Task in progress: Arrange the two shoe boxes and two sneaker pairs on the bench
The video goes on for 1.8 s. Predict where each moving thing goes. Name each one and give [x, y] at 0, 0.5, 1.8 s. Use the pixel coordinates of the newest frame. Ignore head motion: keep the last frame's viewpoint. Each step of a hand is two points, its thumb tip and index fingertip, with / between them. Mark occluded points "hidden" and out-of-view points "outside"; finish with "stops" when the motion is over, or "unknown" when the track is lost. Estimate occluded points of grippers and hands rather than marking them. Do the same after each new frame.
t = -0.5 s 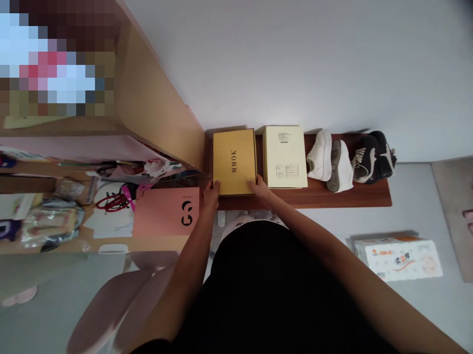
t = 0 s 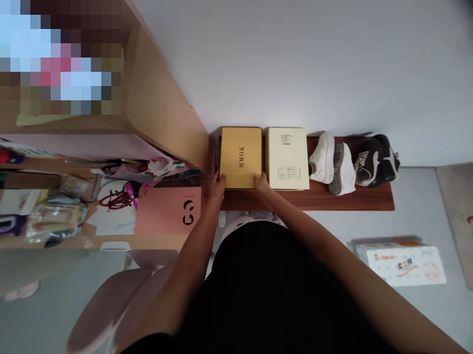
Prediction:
left hand: [226, 174]/[221, 168] [224, 176]/[218, 170] [284, 168]/[277, 172]

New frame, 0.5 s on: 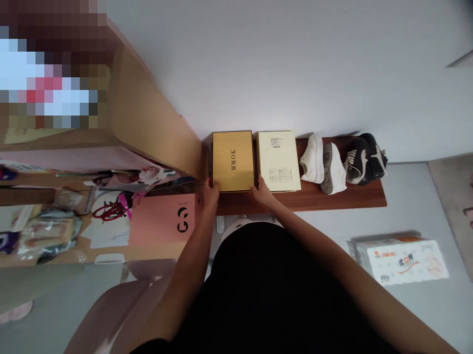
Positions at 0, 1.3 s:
left hand: [218, 181]/[212, 176] [275, 170]/[270, 174]

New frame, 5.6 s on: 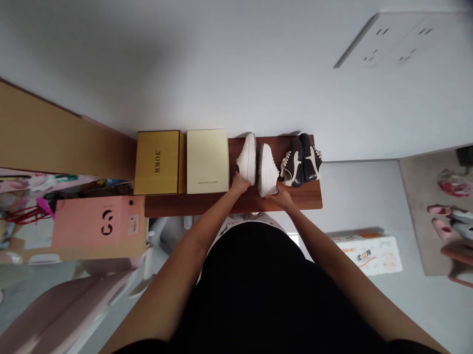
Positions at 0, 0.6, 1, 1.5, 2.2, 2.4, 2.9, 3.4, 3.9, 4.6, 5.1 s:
white sneaker: [268, 170] [270, 163] [269, 157] [266, 158] [267, 162] stops
black sneaker with cream laces: [293, 163] [293, 163] [293, 163] [293, 163] [291, 162] [291, 162] [291, 154] stops
left hand: [251, 185]/[241, 172] [256, 180]/[252, 172] [259, 179]/[257, 175] [256, 177]/[257, 174] unknown
right hand: [266, 198]/[271, 190] [266, 187]/[269, 184] [266, 182]/[266, 179] [263, 181]/[261, 180] [305, 180]/[310, 175] [303, 180]/[308, 177] [307, 178]/[309, 175] [304, 175]/[304, 173] [309, 165]/[309, 160] [228, 213]/[229, 208] [216, 184]/[219, 187]

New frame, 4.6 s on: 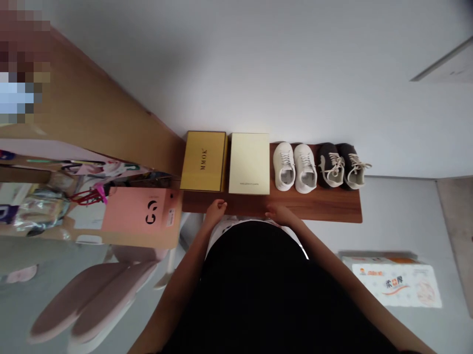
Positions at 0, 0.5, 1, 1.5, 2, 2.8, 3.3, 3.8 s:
gold MMOK shoe box: [205, 160] [205, 161] [188, 156] [204, 165] [210, 161] [207, 160] stops
cream shoe box: [250, 163] [251, 164] [262, 167] [252, 172] [253, 165] stops
left hand: [226, 205]/[225, 205] [191, 184]/[193, 187] [193, 191]/[185, 187] [210, 203]/[218, 200] [213, 205]/[222, 194] [218, 202]/[220, 190] [276, 198]/[280, 188] [288, 177]/[290, 181]
right hand: [265, 215]/[266, 211] [256, 185]/[256, 189] [252, 195]/[262, 193] [240, 206]/[237, 204] [243, 201]/[240, 201] [241, 200]/[246, 185] [297, 190]/[301, 183] unknown

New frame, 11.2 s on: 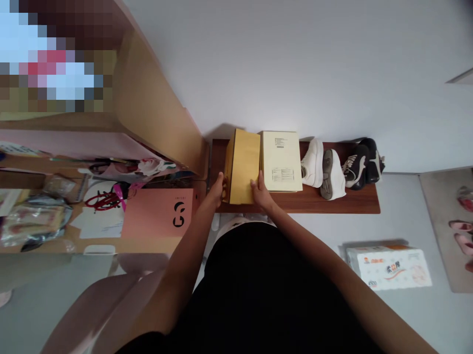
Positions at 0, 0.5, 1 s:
gold MMOK shoe box: [242, 167] [240, 165] [232, 164]
left hand: [221, 172]/[232, 179] [220, 179]/[223, 180] [216, 177]/[214, 174]
right hand: [251, 179]/[259, 170] [249, 179]/[260, 169] [245, 179]/[247, 174]

